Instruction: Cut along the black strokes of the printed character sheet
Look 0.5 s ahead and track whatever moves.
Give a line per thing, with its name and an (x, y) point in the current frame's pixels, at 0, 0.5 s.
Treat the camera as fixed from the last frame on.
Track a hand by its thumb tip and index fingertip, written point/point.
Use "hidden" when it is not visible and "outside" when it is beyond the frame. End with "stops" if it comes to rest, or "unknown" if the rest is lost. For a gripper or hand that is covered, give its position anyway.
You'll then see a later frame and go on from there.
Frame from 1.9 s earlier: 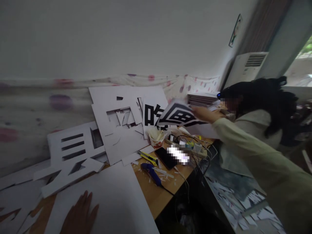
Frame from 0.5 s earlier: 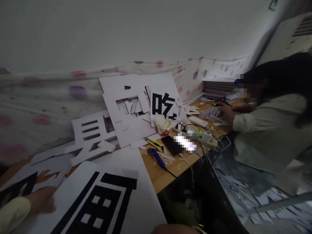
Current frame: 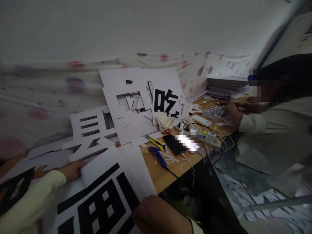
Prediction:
right hand: (136, 223)/(135, 227) (133, 221)/(129, 198)

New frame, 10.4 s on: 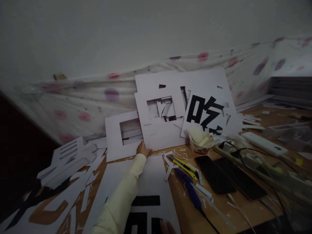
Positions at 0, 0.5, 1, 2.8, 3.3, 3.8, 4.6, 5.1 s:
left hand: (152, 149)/(147, 144) (150, 145)/(147, 144) (134, 162)/(132, 158) unknown

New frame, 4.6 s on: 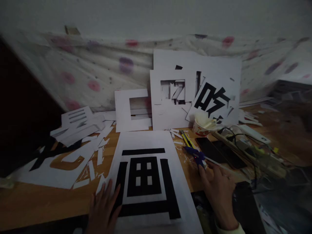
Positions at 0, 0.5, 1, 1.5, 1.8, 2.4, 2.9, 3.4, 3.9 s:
paper sheet printed with black 画 character: (144, 174) (144, 174) (144, 174) (144, 174) (144, 174) (144, 174) (152, 180) (151, 177) (152, 174)
blank white foam board: (149, 218) (149, 218) (149, 218) (149, 218) (149, 218) (149, 218) (153, 231) stops
left hand: (116, 203)/(119, 186) (113, 194)/(116, 178) (108, 177)/(111, 165) (101, 188)/(105, 177) (91, 183)/(92, 174) (128, 177)/(129, 165) (130, 179)/(131, 166) (131, 170)/(131, 159) (131, 166)/(131, 156)
right hand: (200, 166)/(206, 163) (165, 187)/(164, 167) (165, 187)/(164, 167) (164, 188)/(165, 168) (165, 189)/(165, 168) (169, 186)/(167, 167) (173, 197)/(170, 174) (176, 212)/(172, 184) (195, 204)/(192, 190)

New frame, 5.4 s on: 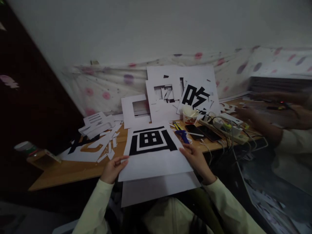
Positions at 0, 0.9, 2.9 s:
paper sheet printed with black 画 character: (150, 138) (151, 143) (152, 145)
left hand: (129, 159)/(129, 156) (150, 164)/(148, 153) (135, 131)/(135, 132)
right hand: (179, 148)/(180, 146) (157, 162)/(156, 150) (167, 160)/(163, 147)

